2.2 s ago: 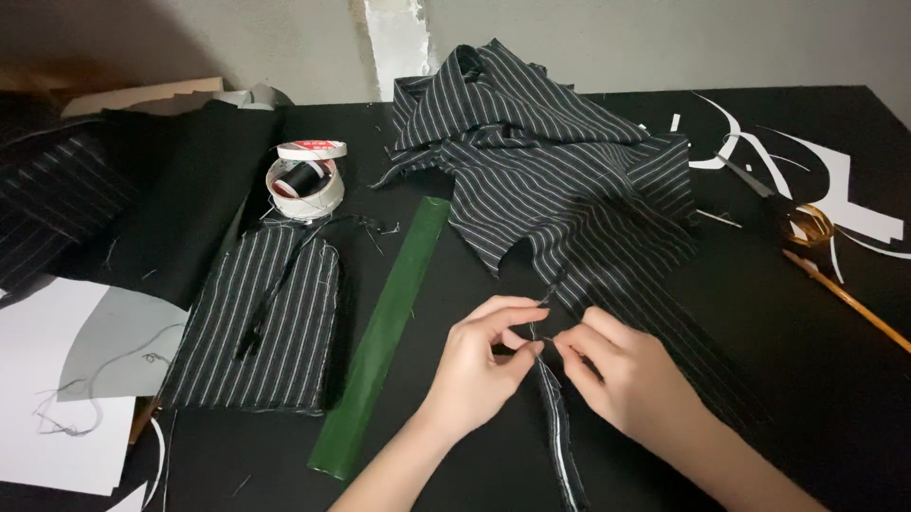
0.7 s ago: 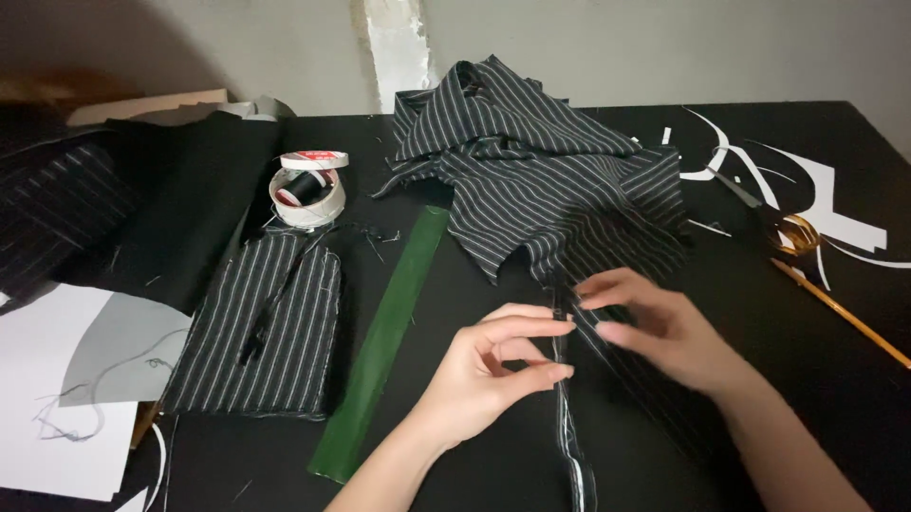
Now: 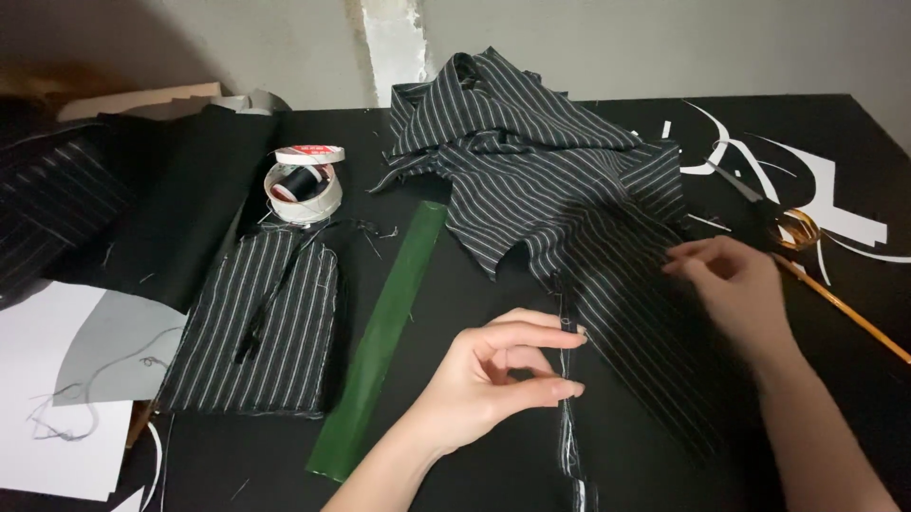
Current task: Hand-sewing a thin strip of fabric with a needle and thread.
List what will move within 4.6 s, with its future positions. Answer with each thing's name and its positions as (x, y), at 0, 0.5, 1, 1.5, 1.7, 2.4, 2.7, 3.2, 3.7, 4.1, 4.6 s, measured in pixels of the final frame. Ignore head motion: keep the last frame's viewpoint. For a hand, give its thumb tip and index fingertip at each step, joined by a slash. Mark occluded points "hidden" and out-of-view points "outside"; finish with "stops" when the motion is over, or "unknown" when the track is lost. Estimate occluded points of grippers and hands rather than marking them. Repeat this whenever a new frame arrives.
thin strip of pinstriped fabric: (567, 395) (562, 380) (547, 362) (543, 358) (543, 359) (547, 359) (544, 363) (546, 365) (552, 371) (552, 369) (546, 383)
left hand: (566, 395)/(577, 344) (560, 363)/(561, 320) (538, 327)/(538, 316) (537, 330)/(527, 307) (539, 332)/(524, 299) (542, 334)/(527, 296) (540, 337)/(536, 296) (549, 344)/(550, 316) (557, 355)/(557, 315) (555, 359)/(553, 306) (548, 365)/(553, 330)
right hand: (683, 264)/(684, 277) (650, 279)/(652, 270) (547, 352)/(547, 358) (540, 361)/(544, 366) (553, 346)/(564, 352) (544, 359)/(545, 364) (550, 358)/(556, 358) (755, 228)/(750, 229) (719, 242)/(715, 242) (567, 335)/(559, 336) (551, 352)/(548, 363)

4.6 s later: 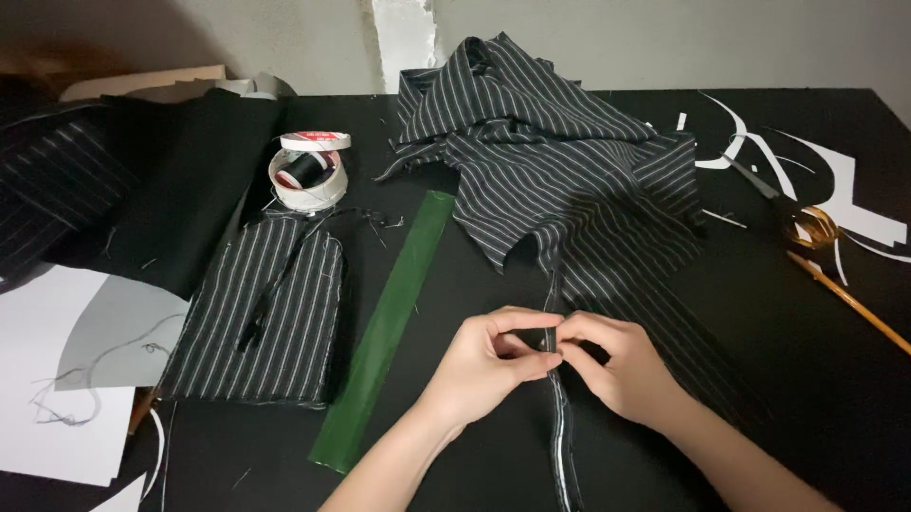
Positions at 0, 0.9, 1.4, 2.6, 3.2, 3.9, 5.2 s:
thin strip of pinstriped fabric: (555, 378) (551, 382) (554, 380) (548, 371) (561, 383) (558, 372) (574, 378)
sewing needle with thread: hidden hidden (571, 296) (552, 328) (553, 339) (552, 328) hidden
left hand: (558, 360)/(563, 324) (556, 366)/(562, 327) (559, 364)/(561, 324) (546, 347)/(552, 305) (552, 355)/(573, 328) (552, 352)/(567, 314) (579, 387)/(592, 335)
right hand: (560, 347)/(557, 358) (551, 347)/(547, 343) (621, 318)/(610, 329) (572, 335)/(565, 343) (574, 342)/(561, 350) (567, 335)/(575, 350) (578, 350)/(585, 362)

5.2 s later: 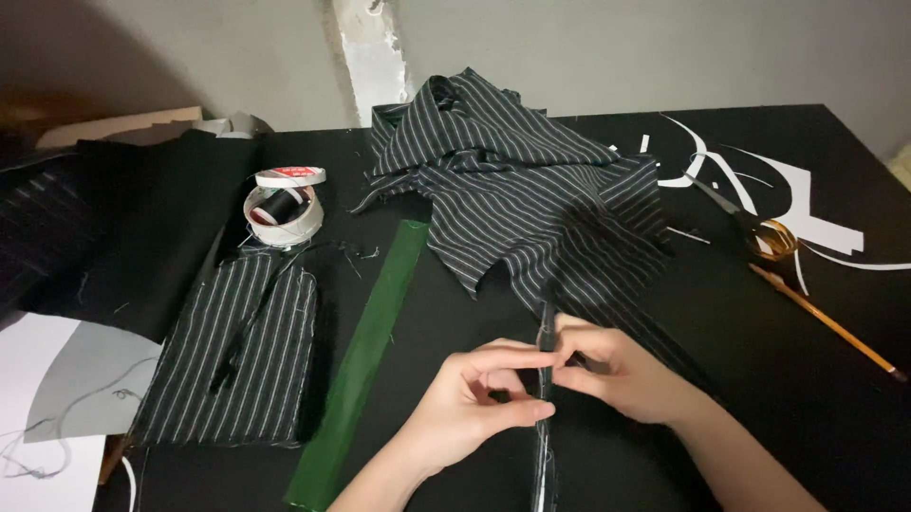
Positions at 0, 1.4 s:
left hand: (549, 414)/(559, 361) (534, 382)/(534, 327)
right hand: (549, 375)/(557, 387) (543, 367)/(539, 376)

